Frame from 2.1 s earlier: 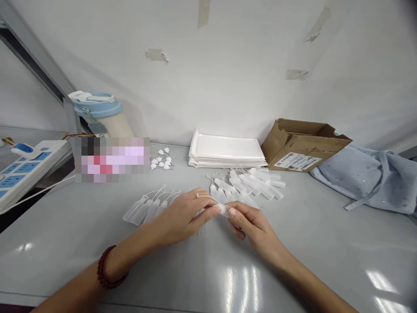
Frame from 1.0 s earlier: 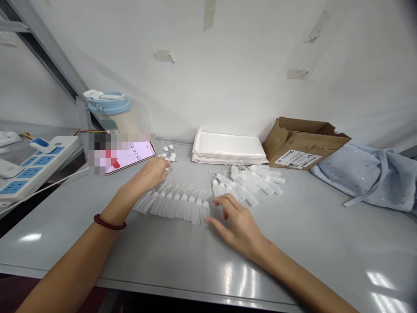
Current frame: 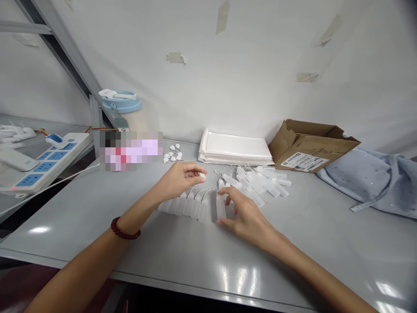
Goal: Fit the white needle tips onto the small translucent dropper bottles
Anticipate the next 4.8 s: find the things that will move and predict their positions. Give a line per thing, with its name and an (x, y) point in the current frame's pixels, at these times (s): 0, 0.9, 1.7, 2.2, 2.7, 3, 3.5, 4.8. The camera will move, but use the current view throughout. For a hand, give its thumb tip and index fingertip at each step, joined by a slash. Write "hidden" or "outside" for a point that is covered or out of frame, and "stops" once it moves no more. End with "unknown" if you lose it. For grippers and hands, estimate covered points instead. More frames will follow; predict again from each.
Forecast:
small translucent dropper bottle: (221, 207) (237, 198) (239, 206) (245, 206) (245, 205) (244, 208) (242, 210) (240, 214)
white needle tip: (202, 177) (219, 193) (230, 205) (231, 203) (233, 207) (230, 208) (231, 212) (227, 213)
left hand: (206, 178)/(206, 176) (223, 191)/(225, 191) (229, 205)/(236, 206) (230, 203)/(230, 208) (227, 207)/(233, 213) (229, 207)/(227, 214) (231, 213)/(229, 215) (230, 212)/(224, 223)
right hand: (221, 219)/(218, 196) (243, 207)/(229, 192) (234, 206)/(226, 211) (235, 211)/(228, 207) (238, 204)/(234, 195) (235, 211)/(235, 200) (238, 205)/(232, 200) (229, 224)/(231, 209)

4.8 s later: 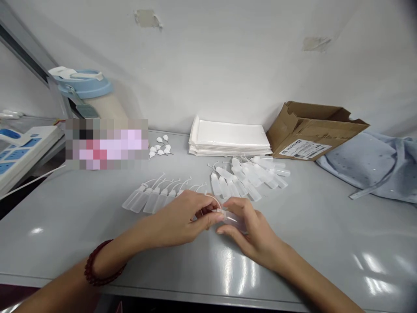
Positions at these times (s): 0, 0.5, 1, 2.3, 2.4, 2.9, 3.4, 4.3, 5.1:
small translucent dropper bottle: (233, 220) (237, 213) (235, 204) hidden hidden hidden hidden hidden hidden
small translucent dropper bottle: (194, 211) (194, 211) (194, 211) (194, 211) (194, 211) (195, 209) (219, 204) (226, 211) (225, 209)
white needle tip: (220, 214) (222, 208) (223, 201) hidden hidden hidden hidden hidden hidden
white needle tip: hidden hidden hidden (154, 157) (155, 157) (163, 160) (208, 193) (216, 205) (217, 205)
left hand: (223, 213)/(216, 225) (222, 209)/(216, 216) (215, 200)/(206, 201) (154, 160)/(154, 155) (156, 160)/(156, 155) (167, 161)/(167, 158) (210, 195)/(211, 193) (219, 207)/(220, 206) (221, 204)/(219, 198)
right hand: (222, 226)/(224, 209) (227, 213)/(228, 215) (233, 199)/(230, 206) (206, 213)/(208, 190) (194, 225)/(198, 198) (193, 225)/(197, 205) (221, 220)/(216, 187) (223, 206)/(222, 213) (220, 200)/(227, 219)

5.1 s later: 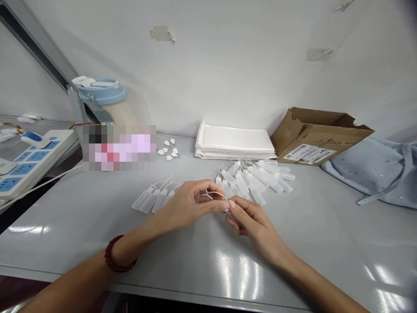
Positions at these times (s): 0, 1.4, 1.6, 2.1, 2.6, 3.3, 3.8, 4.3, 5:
small translucent dropper bottle: (233, 211) (235, 215) (235, 214) (234, 203) (238, 208) (241, 209) (237, 202) (244, 203) (236, 203)
white needle tip: (225, 207) (226, 212) (228, 207) (224, 198) (224, 204) (231, 204) (224, 197) (229, 200) (226, 200)
left hand: (229, 206)/(226, 200) (229, 212)/(229, 213) (229, 209)/(230, 205) (225, 199)/(225, 199) (225, 201)/(229, 207) (222, 208)/(233, 206) (226, 195)/(225, 202) (231, 202)/(233, 205) (222, 200)/(227, 201)
right hand: (228, 202)/(234, 221) (233, 197)/(237, 218) (234, 196)/(235, 216) (234, 200)/(226, 203) (228, 204)/(226, 207) (234, 192)/(241, 210) (230, 206)/(226, 199) (239, 202)/(231, 204) (234, 196)/(224, 206)

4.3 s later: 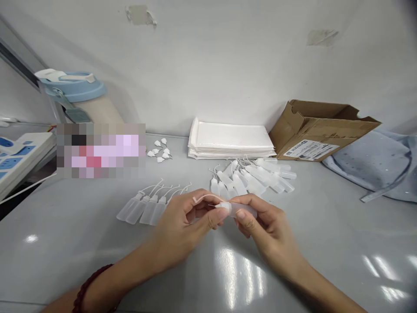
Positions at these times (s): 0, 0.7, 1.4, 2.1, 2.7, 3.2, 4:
small translucent dropper bottle: (242, 211) (232, 209) (255, 176) hidden hidden hidden hidden
small translucent dropper bottle: hidden hidden (188, 213) (189, 215) (210, 199) (219, 209) (216, 200)
white needle tip: hidden hidden hidden (158, 165) (188, 177) (212, 187) (205, 185)
left hand: (227, 210)/(229, 213) (216, 207)/(223, 207) (160, 164)/(166, 164) (161, 167)/(163, 166) (194, 177)/(196, 166) (212, 184)/(215, 183) (207, 180)/(208, 183)
right hand: (236, 209)/(227, 212) (230, 202)/(220, 212) (249, 175)/(242, 164) (172, 243)/(188, 210) (200, 220)/(206, 187) (214, 231)/(219, 192) (216, 220)/(215, 190)

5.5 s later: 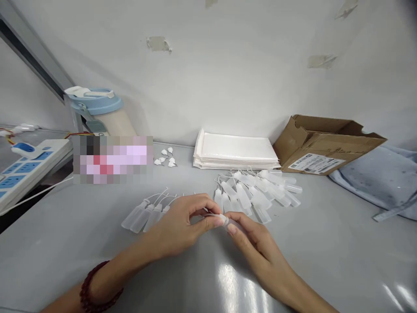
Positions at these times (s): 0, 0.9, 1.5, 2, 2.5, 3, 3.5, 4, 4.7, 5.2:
small translucent dropper bottle: (231, 226) (237, 237) (237, 234) (238, 235) (234, 233) (233, 236) (235, 239) (253, 206) (266, 192) hidden
white needle tip: (222, 220) (227, 232) (224, 232) (227, 232) (223, 231) (224, 234) (226, 237) (244, 196) (258, 184) hidden
left hand: (223, 218)/(223, 223) (222, 235)/(225, 238) (228, 232)/(218, 256) (228, 236)/(217, 251) (229, 232)/(215, 257) (226, 239)/(212, 249) (225, 238)/(215, 248) (172, 172)/(176, 166) (169, 173)/(176, 167) (166, 174)/(170, 175)
right hand: (229, 225)/(217, 223) (229, 215)/(243, 240) (234, 242)/(230, 234) (230, 223)/(240, 244) (233, 239)/(224, 233) (227, 229)/(237, 251) (229, 226)/(243, 251) (254, 200)/(248, 215) (262, 193)/(255, 182) (224, 234)/(212, 224)

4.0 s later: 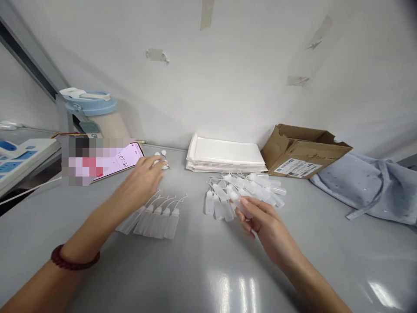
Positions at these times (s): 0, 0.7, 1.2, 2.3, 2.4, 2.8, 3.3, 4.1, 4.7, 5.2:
small translucent dropper bottle: (241, 204) (253, 192) hidden hidden hidden hidden hidden hidden hidden hidden
small translucent dropper bottle: (172, 224) (172, 224) (172, 224) (214, 218) (217, 217) (227, 223) (222, 235) (220, 242) (219, 237) (223, 241)
white needle tip: (233, 196) (247, 184) hidden hidden hidden hidden hidden hidden hidden hidden
white needle tip: hidden hidden (158, 175) (198, 201) (199, 201) (209, 222) (210, 221) (210, 230) (211, 228) (214, 234)
left hand: (166, 173)/(170, 167) (163, 173)/(170, 168) (159, 175)/(163, 176) (203, 204)/(205, 198) (204, 204)/(207, 198) (210, 223)/(215, 214) (212, 224)/(215, 217) (211, 232)/(220, 222) (212, 235)/(217, 229) (211, 224)/(218, 231)
right hand: (242, 198)/(237, 213) (250, 193)/(244, 183) (213, 232)/(203, 221) (209, 233)/(211, 200) (212, 224)/(211, 201) (227, 207)/(217, 217) (216, 216)/(215, 234) (214, 219)/(215, 240) (216, 221)/(220, 243) (219, 221)/(232, 249)

